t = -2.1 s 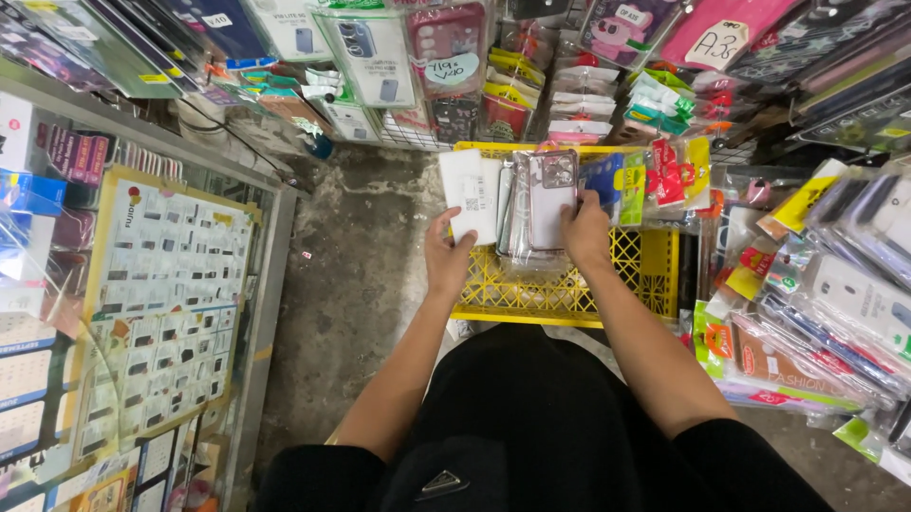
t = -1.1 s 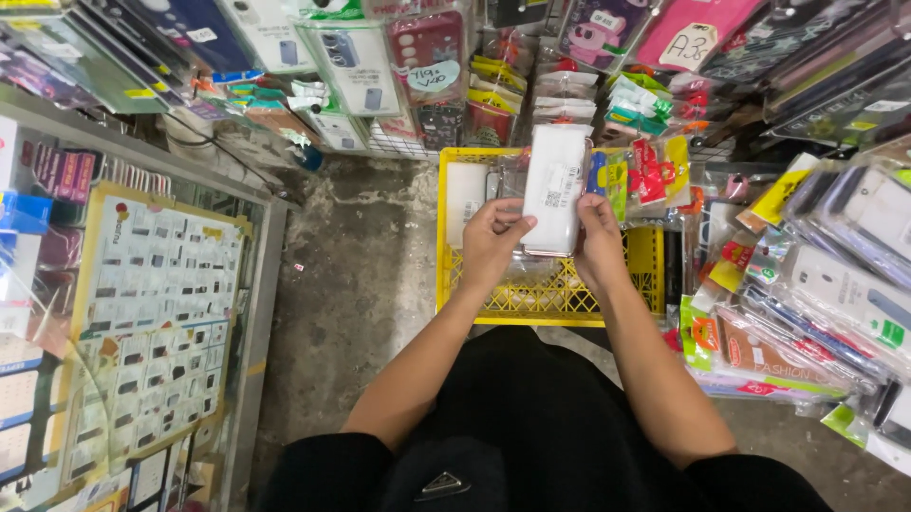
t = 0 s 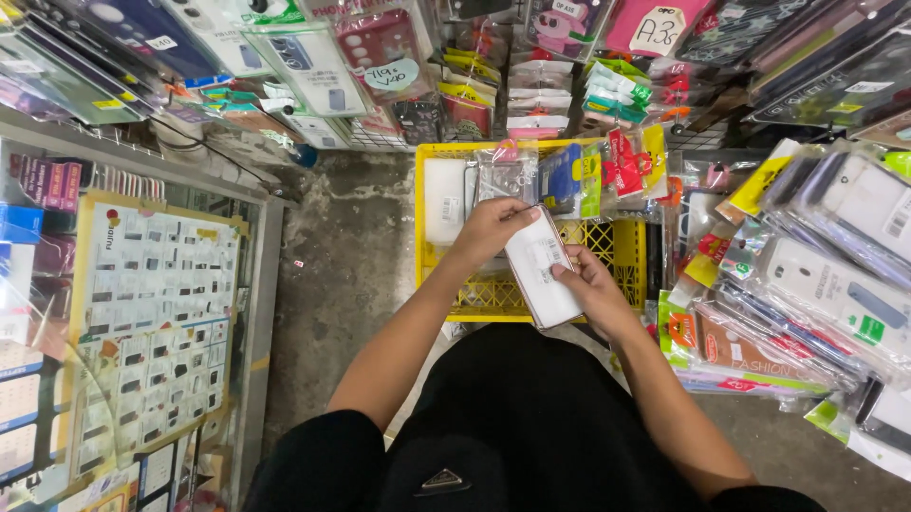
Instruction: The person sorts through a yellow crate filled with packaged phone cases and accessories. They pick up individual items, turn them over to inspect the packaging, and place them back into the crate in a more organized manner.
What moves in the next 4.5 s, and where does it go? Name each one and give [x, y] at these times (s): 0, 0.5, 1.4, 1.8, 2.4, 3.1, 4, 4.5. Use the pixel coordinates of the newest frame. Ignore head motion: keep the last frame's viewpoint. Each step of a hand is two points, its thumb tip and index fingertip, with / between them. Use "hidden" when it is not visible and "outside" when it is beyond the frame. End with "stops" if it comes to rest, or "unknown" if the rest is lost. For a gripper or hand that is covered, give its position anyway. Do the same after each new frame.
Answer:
white insert card with QR label: [542, 267] [589, 252] [532, 212] [522, 216] [553, 285] [576, 261] [559, 247] [548, 247]
clear phone case with pink rim: [542, 269] [589, 253] [532, 213] [520, 218] [552, 286] [575, 263] [558, 249] [547, 248]
clear plastic sleeve with pink print: [504, 179] [504, 179] [484, 204] [480, 197] [512, 132] [496, 120] [489, 124] [492, 131]
left hand: [535, 214]/[537, 216] [498, 287]/[491, 252] [481, 269]/[487, 260] [487, 253]/[472, 206] [520, 198]/[502, 166] [495, 221]/[509, 174] [499, 232]/[492, 155] [494, 246]/[500, 161]
right hand: [555, 267]/[554, 256] [604, 259]/[604, 248] [549, 217]/[543, 213] [544, 215]/[538, 215] [579, 274]/[564, 259] [600, 254]/[595, 222] [584, 248]/[587, 218] [577, 245]/[580, 220]

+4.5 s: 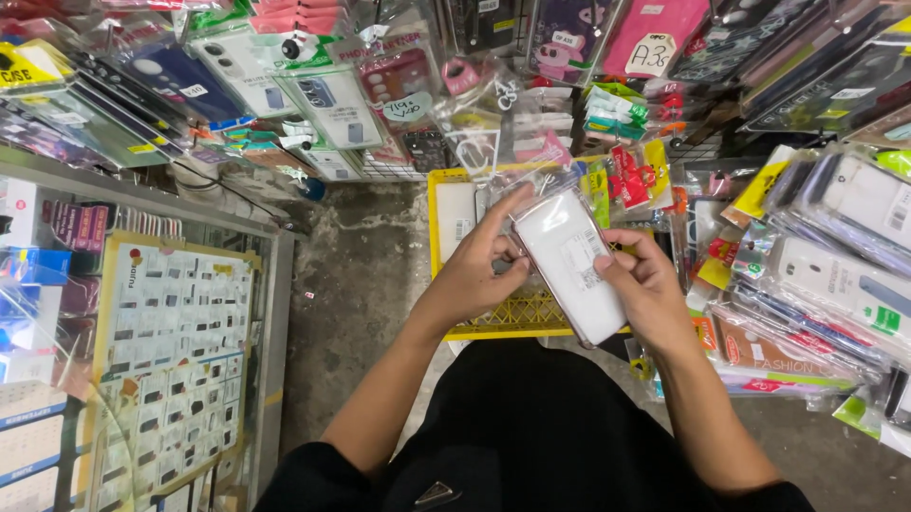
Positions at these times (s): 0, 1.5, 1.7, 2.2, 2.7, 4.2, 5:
white insert card with QR label: [572, 266] [579, 191] [583, 184] [561, 189] [586, 220] [530, 251] hidden
clear phone case with pink rim: [571, 267] [579, 193] [582, 185] [560, 191] [585, 221] [534, 252] [614, 270]
clear plastic sleeve with pink print: [515, 159] [577, 168] [580, 171] [564, 181] [586, 214] [537, 241] [624, 269]
left hand: [524, 267]/[527, 187] [551, 289]/[534, 217] [552, 291]/[534, 222] [540, 268]/[521, 211] [561, 327]/[556, 274] [475, 285]/[486, 283] [576, 306]/[576, 299]
right hand: [601, 263]/[601, 238] [577, 281]/[601, 241] [579, 269]/[607, 236] [586, 333]/[623, 234] [590, 303]/[593, 275] [543, 304]/[529, 283] [659, 281]/[680, 258]

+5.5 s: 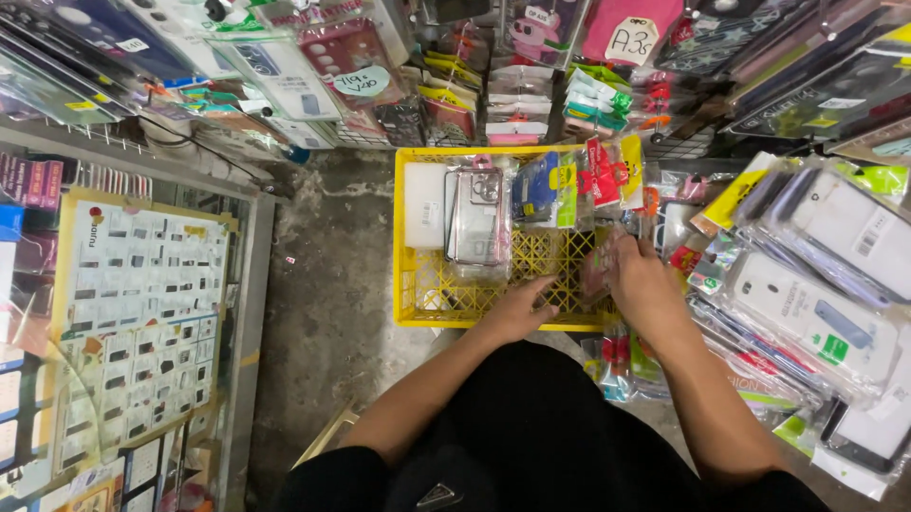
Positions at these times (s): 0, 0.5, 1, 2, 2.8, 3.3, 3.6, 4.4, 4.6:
white insert card with barcode: [424, 205] [424, 205] [424, 205] [419, 185] [467, 223] [499, 220] [532, 216] [541, 243] [522, 254]
clear phone case with rose-gold rim: [477, 216] [477, 216] [477, 216] [469, 218] [475, 216] [494, 224] [526, 219] [536, 246] [516, 257]
left hand: [557, 311]/[557, 276] [601, 311]/[592, 270] [447, 248]/[432, 220] [398, 223]/[403, 194] [466, 258]/[428, 197] [479, 272]/[461, 200] [462, 232]/[451, 200] [458, 281]/[461, 274] [442, 280]/[457, 271]
right hand: [611, 268]/[618, 246] [603, 280]/[632, 266] [502, 270]/[521, 240] [490, 246]/[485, 238] [507, 252]/[497, 236] [506, 254]/[507, 243] [520, 257]/[530, 241] [544, 275]/[547, 257] [540, 280]/[534, 261]

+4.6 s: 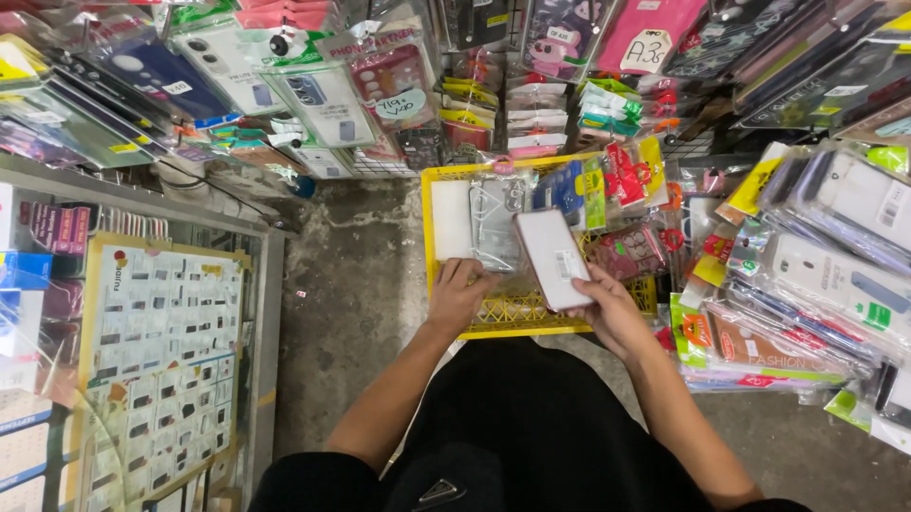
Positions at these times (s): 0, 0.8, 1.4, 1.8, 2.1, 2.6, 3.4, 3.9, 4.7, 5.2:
white insert card with barcode: [555, 259] [541, 235] [546, 248] [571, 287] [575, 285] [578, 299] [568, 299] [556, 294] [537, 287] [544, 249]
clear phone case with rose-gold rim: [554, 260] [538, 237] [544, 249] [571, 285] [576, 283] [581, 297] [570, 297] [557, 292] [537, 288] [544, 250]
clear plastic sleeve with white print: [501, 228] [497, 219] [520, 203] [511, 199] [525, 191] [533, 187] [523, 189] [514, 175] [504, 180] [537, 203]
left hand: [482, 289]/[498, 279] [526, 285]/[530, 274] [506, 266]/[513, 258] [517, 265]/[518, 233] [537, 263]/[541, 224] [542, 262]/[557, 231] [544, 251]/[536, 240] [536, 245]/[538, 239] [481, 201]/[520, 202] [515, 221]/[543, 224]
right hand: [580, 280]/[570, 263] [563, 262]/[547, 261] [567, 269]/[553, 258] [603, 306]/[590, 289] [593, 315]/[610, 265] [592, 325]/[598, 277] [586, 321]/[586, 274] [571, 311]/[577, 272] [563, 308]/[564, 282] [549, 299]/[590, 241]

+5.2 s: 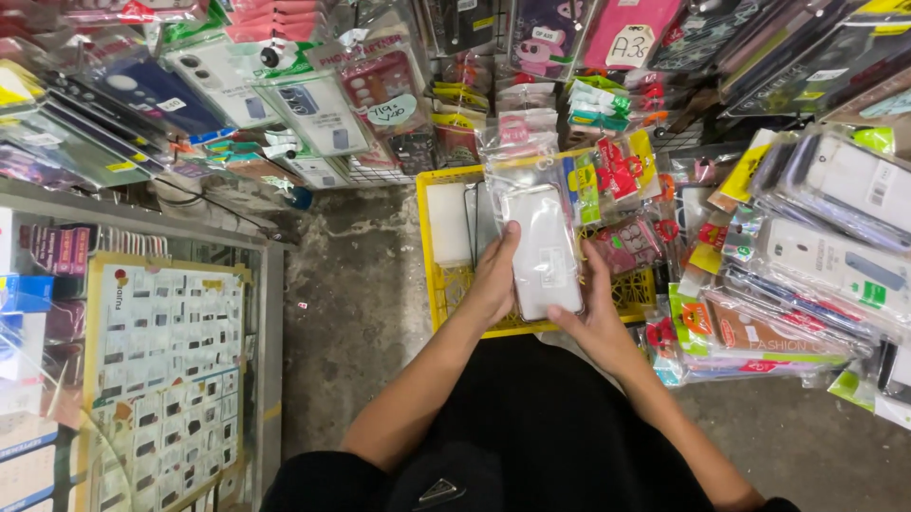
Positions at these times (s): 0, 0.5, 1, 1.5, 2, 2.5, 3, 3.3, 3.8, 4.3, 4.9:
white insert card with barcode: [542, 252] [545, 216] [524, 208] [518, 208] [514, 213] [527, 227] [543, 221] [543, 223] [543, 208] [539, 211] [571, 248]
clear phone case with rose-gold rim: [542, 253] [545, 217] [524, 208] [519, 209] [516, 215] [529, 230] [545, 223] [545, 226] [545, 211] [542, 213] [571, 249]
clear plastic sleeve with white print: [530, 210] [543, 202] [521, 197] [513, 199] [512, 205] [529, 218] [545, 216] [545, 217] [544, 195] [541, 197] [580, 243]
left hand: [512, 225]/[540, 227] [532, 242]/[547, 237] [519, 232]/[531, 223] [528, 247]/[529, 232] [520, 250]/[518, 232] [511, 244]/[525, 233] [484, 256]/[497, 218] [528, 291]/[519, 269] [528, 275]/[505, 270] [531, 274]/[503, 235] [515, 287]/[516, 270]
right hand: [550, 301]/[587, 241] [552, 296]/[576, 248] [557, 287]/[578, 263] [558, 268]/[582, 242] [554, 273]/[581, 239] [560, 296]/[564, 232] [564, 285]/[564, 271] [562, 288]/[566, 282] [551, 275]/[566, 278] [567, 272]/[581, 243] [587, 266]/[570, 248]

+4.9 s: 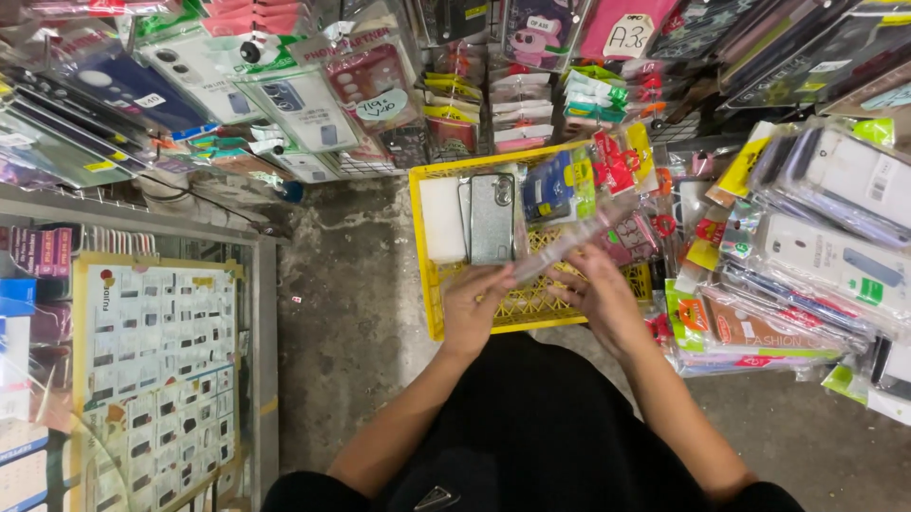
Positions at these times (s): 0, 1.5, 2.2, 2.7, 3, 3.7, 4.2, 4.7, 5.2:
clear phone case with rose-gold rim: [567, 243] [613, 251] stops
clear plastic sleeve with white print: [575, 238] [623, 247] stops
glittery phone case with black rim: [491, 219] [491, 219] [517, 230] [503, 244] [500, 243] [492, 248] [502, 248] [542, 272] [539, 279]
plain white insert card: [441, 219] [441, 219] [441, 219] [439, 216] [441, 225] [509, 231] [516, 235] [546, 264] [542, 271]
left hand: [510, 284]/[511, 267] [489, 248]/[468, 237] [468, 255]/[448, 231] [446, 255]/[449, 247] [419, 221]/[422, 205] [508, 287]/[516, 265] [508, 259]/[480, 217] [497, 286]/[460, 245] [494, 294]/[483, 261]
right hand: [583, 262]/[566, 243] [527, 267]/[537, 241] [534, 247]/[533, 242] [525, 253]/[529, 245] [520, 252]/[524, 244] [534, 246]/[529, 226] [529, 255]/[533, 233] [557, 281]/[570, 257] [554, 284]/[562, 262]

